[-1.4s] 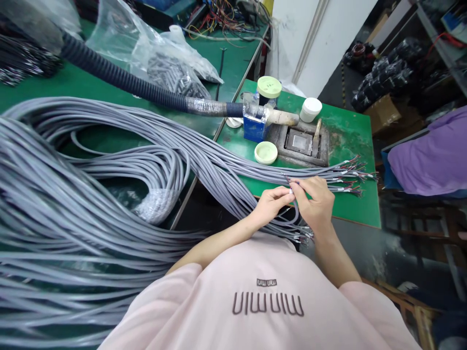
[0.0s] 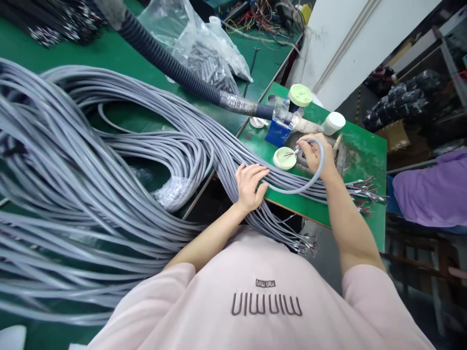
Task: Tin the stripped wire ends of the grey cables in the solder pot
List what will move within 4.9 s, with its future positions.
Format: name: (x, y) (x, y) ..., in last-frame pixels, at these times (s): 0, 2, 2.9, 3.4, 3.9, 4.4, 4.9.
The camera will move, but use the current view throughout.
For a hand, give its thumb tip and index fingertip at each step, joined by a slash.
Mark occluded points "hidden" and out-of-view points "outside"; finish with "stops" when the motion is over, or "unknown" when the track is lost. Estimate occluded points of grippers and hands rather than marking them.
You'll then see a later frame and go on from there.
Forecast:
grey cable with stripped wire ends: (310, 183) (318, 165) (306, 241) (306, 244) (305, 243) stops
left hand: (266, 183)/(269, 172) (267, 186)/(264, 173) (310, 204)/(307, 215) (312, 204)/(309, 216) (311, 210)/(305, 223) (302, 202)/(293, 204) (294, 193)/(289, 194)
right hand: (299, 141)/(294, 144) (341, 139)/(334, 142) (303, 235)/(300, 230) (309, 235)/(305, 230) (303, 229)/(296, 231) (303, 223)/(297, 231) (300, 223)/(294, 231)

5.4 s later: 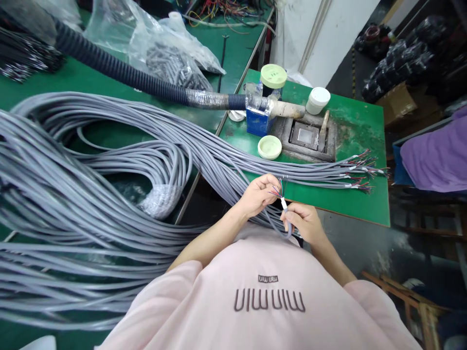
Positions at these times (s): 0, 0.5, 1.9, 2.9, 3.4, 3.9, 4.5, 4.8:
grey cable with stripped wire ends: (289, 230) (289, 230) (294, 193) (301, 183) (306, 181) (307, 179) hidden hidden
left hand: (281, 190)/(277, 189) (279, 195)/(279, 191) (259, 172)/(260, 169) (260, 176)/(263, 175) (260, 177)/(263, 175) (260, 177)/(263, 175) (261, 177)/(264, 176) (275, 180)/(278, 177)
right hand: (284, 213)/(281, 221) (282, 213)/(280, 221) (284, 143)/(286, 148) (297, 131)/(299, 136) (315, 135)/(315, 138) (314, 136)/(314, 139) unknown

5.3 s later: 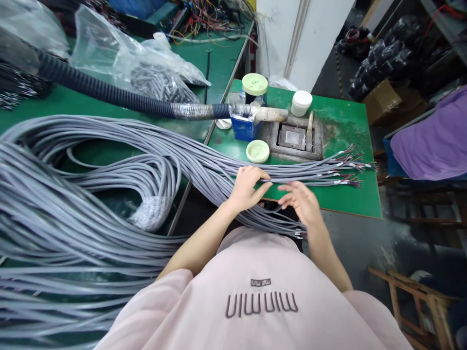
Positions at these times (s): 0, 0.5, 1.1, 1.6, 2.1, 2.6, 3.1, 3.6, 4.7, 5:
grey cable with stripped wire ends: (273, 181) (295, 192) (277, 217) (274, 218) (269, 224) (267, 226) (273, 220) (279, 210) (277, 193) (279, 183)
left hand: (270, 183)/(268, 182) (265, 193)/(262, 195) (275, 193)/(275, 192) (269, 183)/(269, 181) (265, 193)/(266, 192) (263, 196)/(264, 195) (268, 188)/(268, 189) (280, 185)/(279, 189) (257, 177)/(259, 175) (249, 175)/(251, 175)
right hand: (293, 191)/(283, 185) (325, 192)/(327, 178) (278, 202)/(270, 208) (274, 204)/(267, 208) (268, 210)/(262, 217) (265, 213)/(260, 222) (270, 209)/(273, 194) (285, 187)/(280, 179) (272, 151)/(275, 161) (261, 140)/(267, 147)

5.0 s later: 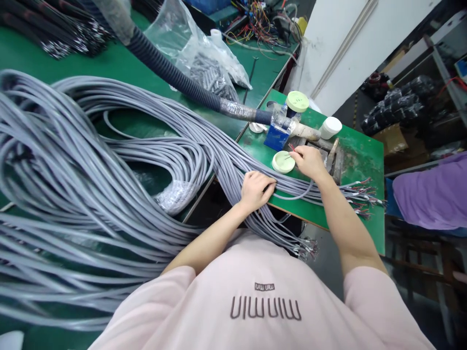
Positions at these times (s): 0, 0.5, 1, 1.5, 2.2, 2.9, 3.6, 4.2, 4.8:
grey cable with stripped wire ends: (298, 197) (298, 195) (315, 187) (313, 182) (315, 186) (298, 200) (307, 194) (312, 188) (311, 182)
right hand: (291, 153)/(295, 161) (284, 157)/(287, 159) (316, 150)/(319, 156) (321, 154)/(323, 157) (320, 153)/(321, 159) (288, 158)/(290, 161) (309, 151)/(311, 157) (323, 158)/(324, 163) (321, 154)/(323, 156)

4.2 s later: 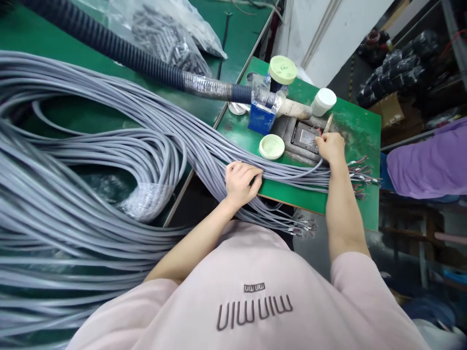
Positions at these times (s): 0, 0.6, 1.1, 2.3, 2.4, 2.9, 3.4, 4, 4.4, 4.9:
grey cable with stripped wire ends: (306, 172) (305, 166) (305, 166) (296, 216) (296, 217) (294, 218) (293, 234) (287, 230) (287, 229) (284, 229)
left hand: (260, 175)/(262, 173) (260, 175)/(263, 173) (260, 175)/(263, 173) (296, 179)/(296, 182) (297, 180)/(296, 186) (298, 196)/(303, 201) (308, 221)/(305, 230) (298, 217)/(297, 220) (300, 218)/(298, 218) (299, 215)/(295, 215)
right hand: (317, 138)/(318, 144) (315, 134)/(317, 136) (315, 134)/(316, 137) (293, 192)/(290, 199) (291, 197)/(285, 204) (296, 202)/(292, 209) (309, 213)/(304, 207) (344, 202)/(341, 204) (303, 202)/(299, 206) (300, 202)/(298, 200)

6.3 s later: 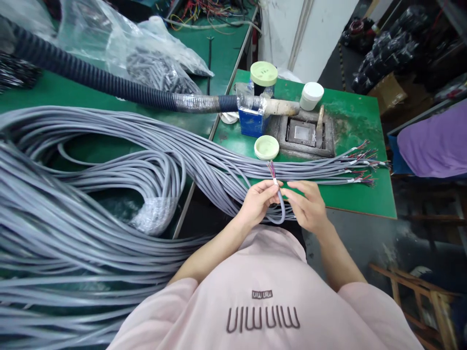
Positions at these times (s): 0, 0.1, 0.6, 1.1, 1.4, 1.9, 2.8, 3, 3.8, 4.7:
grey cable with stripped wire ends: (282, 210) (283, 211) (308, 167) (289, 157) (285, 157) (285, 155) (290, 130) (289, 130) (289, 223) (280, 238)
left hand: (279, 186)/(281, 185) (278, 185)/(281, 184) (249, 175)/(248, 168) (252, 178)/(249, 168) (253, 178)/(251, 169) (253, 177)/(250, 169) (254, 180)/(247, 168) (254, 180)/(248, 169) (277, 189)/(285, 198) (282, 194)/(280, 208)
right hand: (293, 200)/(282, 193) (286, 202)/(275, 195) (303, 141)/(296, 135) (271, 126)/(268, 126) (265, 128)/(264, 130) (267, 126)/(265, 129) (307, 106)/(311, 111) (306, 108)/(311, 113) (292, 211)/(282, 208) (283, 227)/(277, 222)

